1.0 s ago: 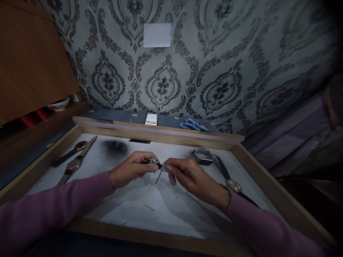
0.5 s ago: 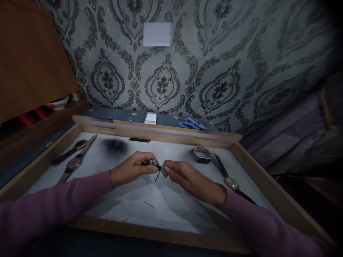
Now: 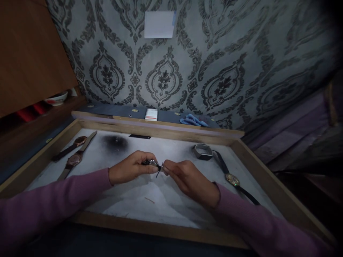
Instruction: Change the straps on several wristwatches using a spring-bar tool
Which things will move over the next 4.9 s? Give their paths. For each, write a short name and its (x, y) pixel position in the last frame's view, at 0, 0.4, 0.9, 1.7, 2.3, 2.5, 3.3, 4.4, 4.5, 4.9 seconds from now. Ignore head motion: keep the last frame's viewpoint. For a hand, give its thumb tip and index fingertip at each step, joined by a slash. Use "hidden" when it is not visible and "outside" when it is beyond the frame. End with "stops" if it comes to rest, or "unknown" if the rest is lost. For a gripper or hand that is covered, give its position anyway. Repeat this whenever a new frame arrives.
silver wristwatch with white dial and black strap: (153, 163) (152, 164) (152, 166) (152, 165) (153, 161) (154, 160) (156, 167) (159, 161) (159, 159) (155, 159)
left hand: (161, 170)/(156, 173) (159, 171)/(156, 175) (159, 174)/(155, 178) (159, 173)/(155, 176) (158, 170)/(156, 164) (159, 165)/(157, 164) (162, 167)/(155, 172) (165, 168)/(161, 160) (165, 168)/(160, 160) (162, 164)/(154, 171)
right hand: (164, 169)/(169, 179) (162, 169)/(168, 182) (164, 172)/(168, 181) (166, 172)/(168, 180) (163, 161)/(167, 175) (163, 161)/(167, 174) (165, 161)/(171, 170) (166, 157)/(171, 168) (166, 156)/(171, 167) (166, 153)/(165, 165)

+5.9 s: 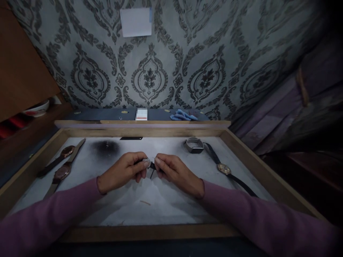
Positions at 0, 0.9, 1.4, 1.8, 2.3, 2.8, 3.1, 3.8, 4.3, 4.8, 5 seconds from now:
left hand: (153, 163)/(147, 171) (150, 156)/(144, 164) (150, 155)/(145, 163) (149, 155)/(145, 163) (151, 156)/(147, 163) (151, 156)/(148, 164) (152, 157)/(147, 165) (152, 158)/(146, 169) (153, 159)/(145, 169) (152, 157)/(146, 165) (152, 156)/(147, 164)
right hand: (153, 158)/(160, 173) (157, 153)/(156, 164) (154, 157)/(154, 169) (154, 158)/(150, 166) (155, 159)/(148, 164) (155, 160)/(151, 168) (155, 160)/(151, 169) (154, 162)/(158, 173) (153, 162)/(158, 175) (155, 162)/(156, 172) (154, 159)/(152, 168)

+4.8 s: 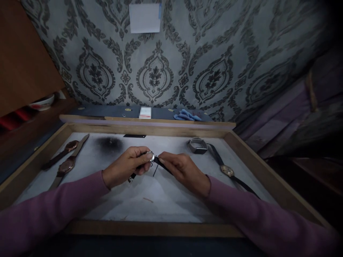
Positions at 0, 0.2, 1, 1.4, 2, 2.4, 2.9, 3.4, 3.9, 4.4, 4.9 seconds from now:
left hand: (157, 155)/(150, 163) (157, 154)/(151, 162) (154, 153)/(148, 162) (154, 151)/(149, 162) (155, 156)/(147, 166) (155, 155)/(148, 164) (154, 158)/(149, 167) (155, 160)/(147, 169) (155, 160)/(147, 169) (154, 161)/(147, 170) (155, 155)/(149, 166)
right hand: (160, 160)/(160, 170) (158, 157)/(156, 166) (163, 154)/(161, 162) (161, 156)/(164, 167) (163, 164)/(165, 172) (159, 161)/(165, 172) (158, 162)/(162, 174) (159, 167)/(165, 178) (158, 161)/(162, 176) (157, 162)/(165, 177) (159, 161)/(162, 173)

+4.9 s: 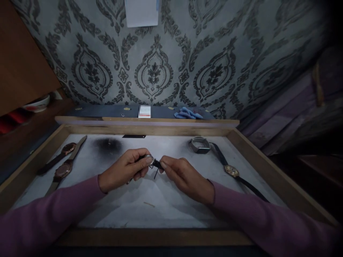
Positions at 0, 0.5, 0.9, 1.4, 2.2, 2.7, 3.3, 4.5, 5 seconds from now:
right hand: (160, 164)/(163, 175) (160, 161)/(162, 174) (161, 161)/(167, 174) (160, 161)/(162, 174) (160, 160)/(163, 176) (161, 160)/(162, 171) (161, 157)/(163, 167) (161, 157)/(159, 167) (161, 160)/(154, 164)

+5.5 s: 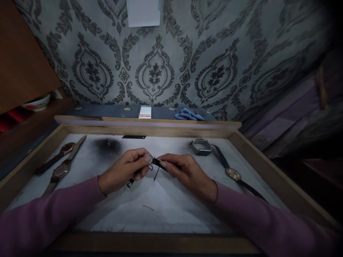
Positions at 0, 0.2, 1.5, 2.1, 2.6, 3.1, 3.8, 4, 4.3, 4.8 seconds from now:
silver wristwatch with white dial and black strap: (149, 158) (149, 158) (149, 158) (149, 158) (149, 159) (150, 160) (149, 163) (149, 165) (149, 168) (150, 164)
left hand: (157, 157)/(150, 165) (158, 157)/(151, 166) (157, 156)/(151, 165) (157, 158)/(152, 166) (156, 158)/(152, 165) (157, 158)/(154, 167) (157, 162)/(149, 172) (159, 164)/(149, 175) (159, 168)/(150, 176) (157, 164)/(151, 173)
right hand: (160, 162)/(153, 166) (159, 163)/(154, 166) (160, 162)/(153, 166) (160, 162)/(154, 167) (160, 163)/(159, 171) (161, 161)/(160, 169) (158, 164)/(165, 178) (158, 168)/(169, 180) (159, 172)/(169, 183) (161, 169)/(167, 181)

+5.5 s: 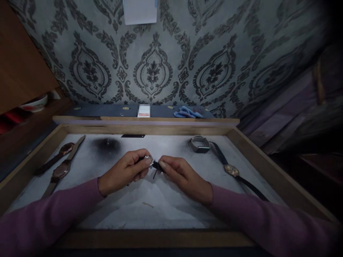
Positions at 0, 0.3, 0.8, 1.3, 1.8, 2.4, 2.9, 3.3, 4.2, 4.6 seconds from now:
left hand: (155, 159)/(150, 169) (157, 160)/(150, 171) (156, 165)/(150, 174) (155, 161)/(151, 170) (155, 159)/(153, 170) (157, 164)/(149, 174) (155, 162)/(149, 171) (154, 161)/(147, 169) (155, 168)/(153, 160) (155, 163)/(152, 160)
right hand: (158, 162)/(162, 176) (158, 164)/(167, 177) (161, 172)/(167, 182) (161, 167)/(169, 177) (158, 163)/(163, 176) (159, 168)/(170, 179) (159, 167)/(168, 178) (157, 164)/(165, 176) (159, 157)/(164, 169) (157, 156)/(164, 169)

